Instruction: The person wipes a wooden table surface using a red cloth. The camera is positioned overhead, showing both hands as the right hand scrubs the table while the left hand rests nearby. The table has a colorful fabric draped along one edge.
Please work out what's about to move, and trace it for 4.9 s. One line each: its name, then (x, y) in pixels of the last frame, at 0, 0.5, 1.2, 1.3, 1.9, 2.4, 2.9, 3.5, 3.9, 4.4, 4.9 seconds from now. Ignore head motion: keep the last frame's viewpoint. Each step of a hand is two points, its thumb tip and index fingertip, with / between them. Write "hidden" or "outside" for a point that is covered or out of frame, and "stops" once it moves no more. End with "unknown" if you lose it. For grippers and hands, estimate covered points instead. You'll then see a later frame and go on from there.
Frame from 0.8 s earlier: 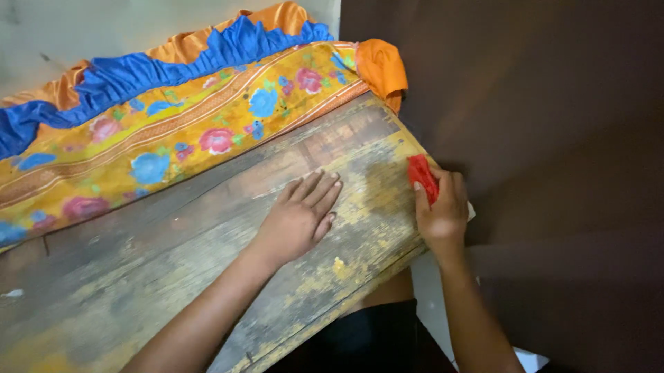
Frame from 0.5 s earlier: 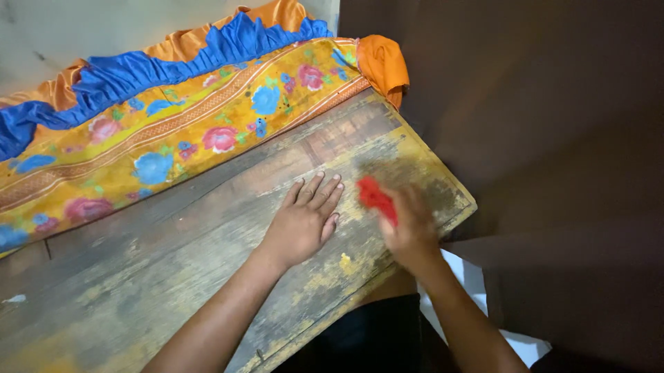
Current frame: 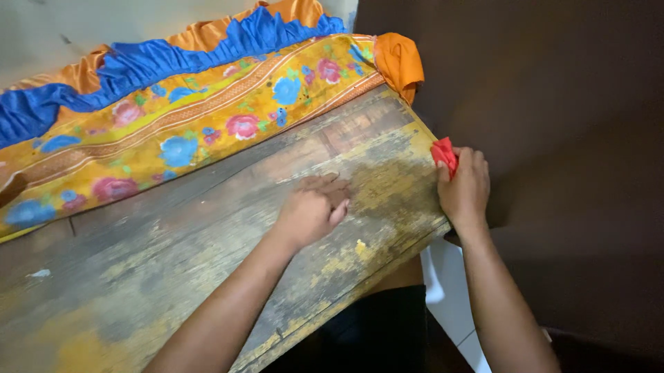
red cloth: (445, 155) (367, 186) (331, 196) (327, 200) (400, 168) (376, 167) (397, 164) (391, 154) (401, 150) (364, 160) (375, 156)
left hand: (353, 204)/(345, 200) (327, 175)/(320, 187) (294, 161)/(293, 187) (297, 161)/(298, 186) (306, 168)/(298, 192) (303, 167)/(288, 194) (309, 171)/(297, 192) (327, 184)/(310, 195) (319, 180)/(310, 194) (310, 167)/(301, 190) (320, 174)/(306, 193)
right hand: (439, 167)/(453, 155) (371, 197)/(371, 182) (333, 209)/(331, 188) (333, 215)/(328, 192) (397, 175)/(406, 162) (374, 183)/(382, 168) (393, 172)/(402, 162) (390, 165)/(396, 151) (396, 160)/(405, 149) (363, 174)/(370, 155) (372, 170)/(378, 154)

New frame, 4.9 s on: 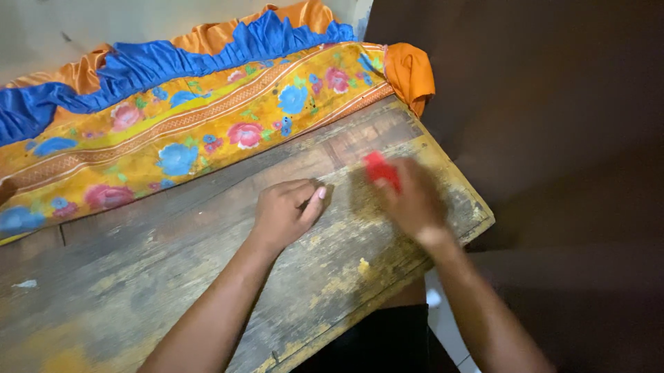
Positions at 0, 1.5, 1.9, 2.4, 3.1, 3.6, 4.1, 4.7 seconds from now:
red cloth: (381, 170) (420, 151) (404, 163) (414, 166) (327, 208) (440, 150) (328, 195) (433, 141)
left hand: (324, 189)/(309, 208) (328, 190)/(308, 210) (346, 209)/(332, 214) (346, 211)/(337, 214) (307, 179)/(305, 206) (323, 186)/(314, 202) (303, 175)/(296, 203) (336, 195)/(332, 202)
right hand: (377, 184)/(385, 168) (419, 160)/(428, 149) (402, 174)/(409, 160) (410, 174)/(419, 163) (333, 221)/(334, 200) (437, 158)/(449, 150) (338, 210)/(336, 190) (430, 154)/(442, 144)

